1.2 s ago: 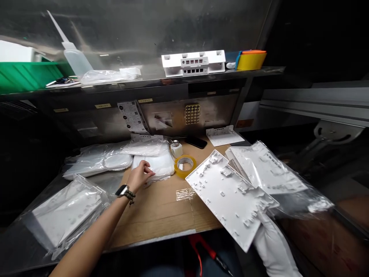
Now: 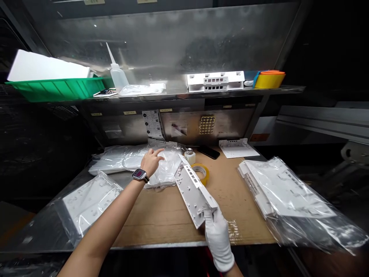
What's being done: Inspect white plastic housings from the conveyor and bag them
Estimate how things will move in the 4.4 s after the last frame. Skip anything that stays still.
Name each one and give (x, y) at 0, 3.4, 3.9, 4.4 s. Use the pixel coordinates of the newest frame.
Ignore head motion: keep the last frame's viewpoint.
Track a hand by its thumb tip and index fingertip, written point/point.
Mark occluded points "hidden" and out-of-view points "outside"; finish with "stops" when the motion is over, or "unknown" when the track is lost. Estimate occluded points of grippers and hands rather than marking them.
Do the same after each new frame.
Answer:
white plastic housing: (195, 192) (276, 186) stops
white plastic housing: hidden hidden (286, 157) (186, 218)

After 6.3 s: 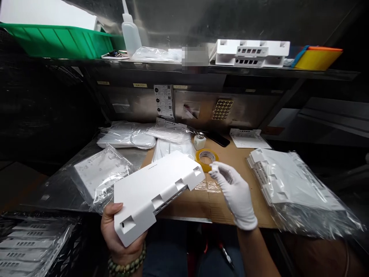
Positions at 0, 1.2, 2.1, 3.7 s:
white plastic housing: hidden (167, 198) (186, 195) (205, 194)
small white wiping pad: (212, 165) (215, 178) hidden hidden
right hand: (214, 171)/(214, 163) (219, 179)/(219, 178) (233, 182)/(225, 178) (253, 190)/(246, 187)

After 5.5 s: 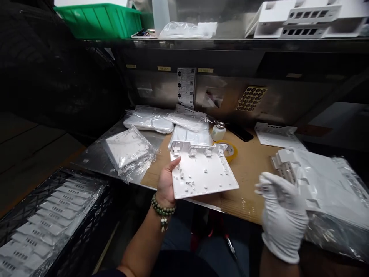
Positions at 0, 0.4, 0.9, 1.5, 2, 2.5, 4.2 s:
white plastic housing: (202, 171) (200, 168) (189, 164) (188, 167) (194, 180) (206, 189) (180, 192)
small white wiping pad: (258, 187) (184, 200) (227, 179) (233, 176) (252, 156) (258, 156) (221, 148)
left hand: (183, 158)/(199, 155) (186, 158)/(202, 153) (165, 154)/(182, 149) (162, 158)/(175, 158) (167, 170)/(180, 162) (181, 177)/(191, 166) (154, 183)/(170, 172)
right hand: (255, 183)/(260, 175) (190, 202)/(185, 198) (230, 184)/(229, 181) (239, 180)/(236, 176) (259, 160)/(259, 155) (259, 159)/(261, 154) (235, 150)/(239, 152)

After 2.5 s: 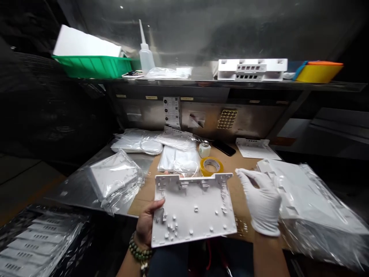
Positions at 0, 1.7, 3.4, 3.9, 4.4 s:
white plastic housing: (194, 209) (170, 217) (117, 261) outside (135, 246)
small white wiping pad: (237, 172) (208, 165) stops
left hand: (169, 200)/(178, 187) (142, 210)/(159, 195) outside/(108, 260) outside (107, 240)/(108, 238)
right hand: (237, 174)/(238, 170) (220, 166)/(224, 167) unknown

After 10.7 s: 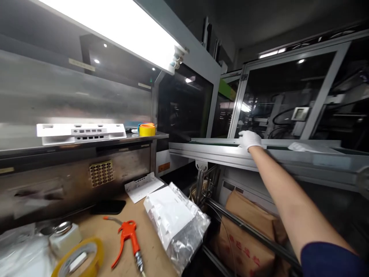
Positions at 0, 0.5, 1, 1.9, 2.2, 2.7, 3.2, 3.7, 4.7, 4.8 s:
white plastic housing: (236, 141) (210, 158) (159, 191) hidden hidden outside outside outside outside outside

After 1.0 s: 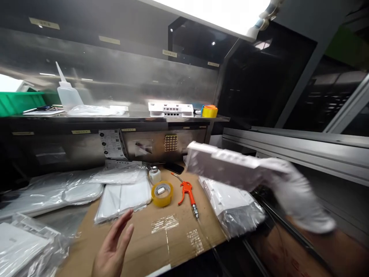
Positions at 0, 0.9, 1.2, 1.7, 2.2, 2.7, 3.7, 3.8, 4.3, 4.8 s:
white plastic housing: (226, 165) (119, 253) (123, 250) (139, 247) (138, 239) (135, 250) (131, 251) (131, 252) (136, 255) (141, 255)
left hand: (133, 223)/(130, 207) outside/(64, 241) outside/(69, 241) outside/(72, 242) (54, 273)/(100, 247) outside/(91, 262) (86, 249)/(89, 237) (84, 251)/(88, 242) outside outside/(81, 275)
right hand: (245, 179)/(240, 171) (166, 236)/(168, 220) (167, 235)/(170, 220) (179, 231)/(179, 219) (190, 227)/(185, 220) (187, 247)/(180, 238) (178, 250)/(174, 238) (178, 250)/(174, 238) (182, 247)/(183, 234) (183, 247)/(186, 236)

